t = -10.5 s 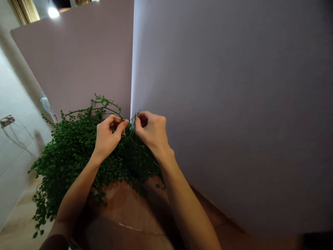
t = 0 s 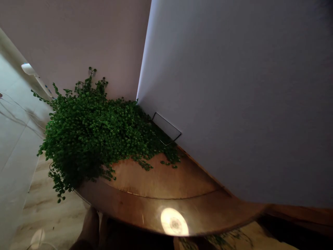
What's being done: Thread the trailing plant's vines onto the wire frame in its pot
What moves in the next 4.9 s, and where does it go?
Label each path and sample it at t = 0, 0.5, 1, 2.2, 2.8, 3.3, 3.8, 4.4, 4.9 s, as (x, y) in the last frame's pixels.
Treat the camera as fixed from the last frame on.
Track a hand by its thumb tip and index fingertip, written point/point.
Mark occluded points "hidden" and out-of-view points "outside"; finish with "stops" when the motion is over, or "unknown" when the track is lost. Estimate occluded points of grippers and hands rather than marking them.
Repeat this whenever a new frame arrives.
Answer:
leafy green vine sprig: hidden hidden hidden (124, 90) (119, 90) (119, 93) (121, 93) (130, 87) (134, 101)

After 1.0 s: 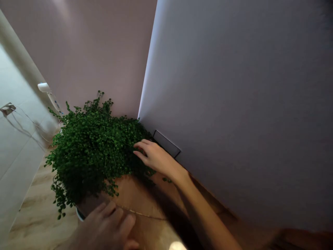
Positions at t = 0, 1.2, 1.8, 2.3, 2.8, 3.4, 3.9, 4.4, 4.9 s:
leafy green vine sprig: hidden (131, 112) (128, 112) (127, 114) (128, 114) (136, 111) (139, 122) (139, 120) (131, 120)
left hand: (131, 243)/(129, 228) (141, 117)/(133, 109) (141, 118)/(130, 108) (137, 116)/(127, 109) (141, 118)/(131, 111) (143, 122)/(136, 109) (142, 122)/(144, 124) (138, 113)/(140, 121) (124, 109)/(125, 115)
right hand: (135, 150)/(133, 149) (139, 126)/(138, 123) (146, 130)/(146, 132) unknown

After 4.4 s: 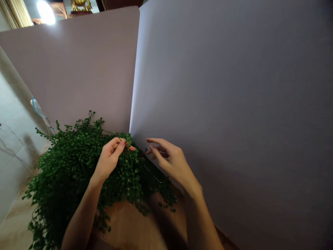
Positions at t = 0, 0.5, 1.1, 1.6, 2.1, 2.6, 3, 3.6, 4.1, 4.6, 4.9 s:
leafy green vine sprig: (128, 147) (120, 146) (123, 147) (130, 153) (130, 152) (132, 154) (135, 154) (131, 157) (132, 156) (134, 156) (138, 159)
left hand: (126, 141)/(129, 147) (113, 136)/(115, 141) (117, 138)/(117, 140) (132, 155)/(136, 147) (131, 153)/(131, 153) (133, 152)/(130, 158) (135, 154)/(133, 159) (133, 154)/(131, 161) (134, 153)/(131, 159) (135, 154)/(132, 160) (142, 159)/(138, 165)
right hand: (152, 148)/(145, 142) (148, 152)/(146, 153) (152, 151)/(149, 148) (139, 151)/(133, 150) (146, 148)/(139, 147) (147, 148)/(141, 144) (149, 146)/(144, 144) (155, 147)/(157, 148) (150, 149)/(148, 138) (150, 148)/(146, 145) (152, 143)/(149, 143)

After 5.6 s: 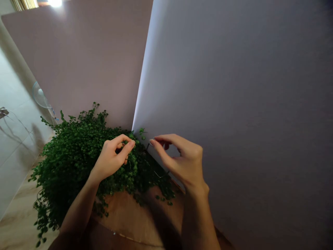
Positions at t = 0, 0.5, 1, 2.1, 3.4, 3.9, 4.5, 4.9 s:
leafy green vine sprig: (133, 148) (136, 147) (139, 150) (133, 148) (138, 154) (134, 147) (138, 146) (137, 146)
left hand: (135, 143)/(132, 150) (138, 147)/(135, 152) (142, 149)/(138, 157) (134, 146)/(132, 152) (139, 152)/(136, 160) (135, 143)/(134, 150) (139, 146)/(138, 151) (137, 146)/(137, 151)
right hand: (153, 141)/(153, 142) (149, 143)/(144, 138) (153, 138)/(149, 137) (158, 138)/(152, 133) (166, 133)/(164, 133) (144, 146)/(142, 144) (145, 142)/(141, 141) (143, 141)/(141, 140)

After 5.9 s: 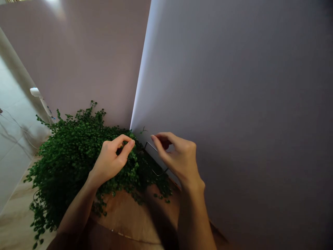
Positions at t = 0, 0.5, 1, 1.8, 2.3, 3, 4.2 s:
left hand: (134, 143)/(132, 150) (133, 148)/(133, 149) (133, 147)/(133, 148) (136, 148)/(135, 151) (137, 145)/(136, 150) (137, 147)/(136, 144) (139, 149)/(140, 148)
right hand: (154, 139)/(154, 141) (143, 148)/(134, 138) (143, 148)/(141, 150) (147, 142)/(145, 146) (155, 140)/(157, 142) (142, 147)/(138, 146) (156, 139)/(158, 139)

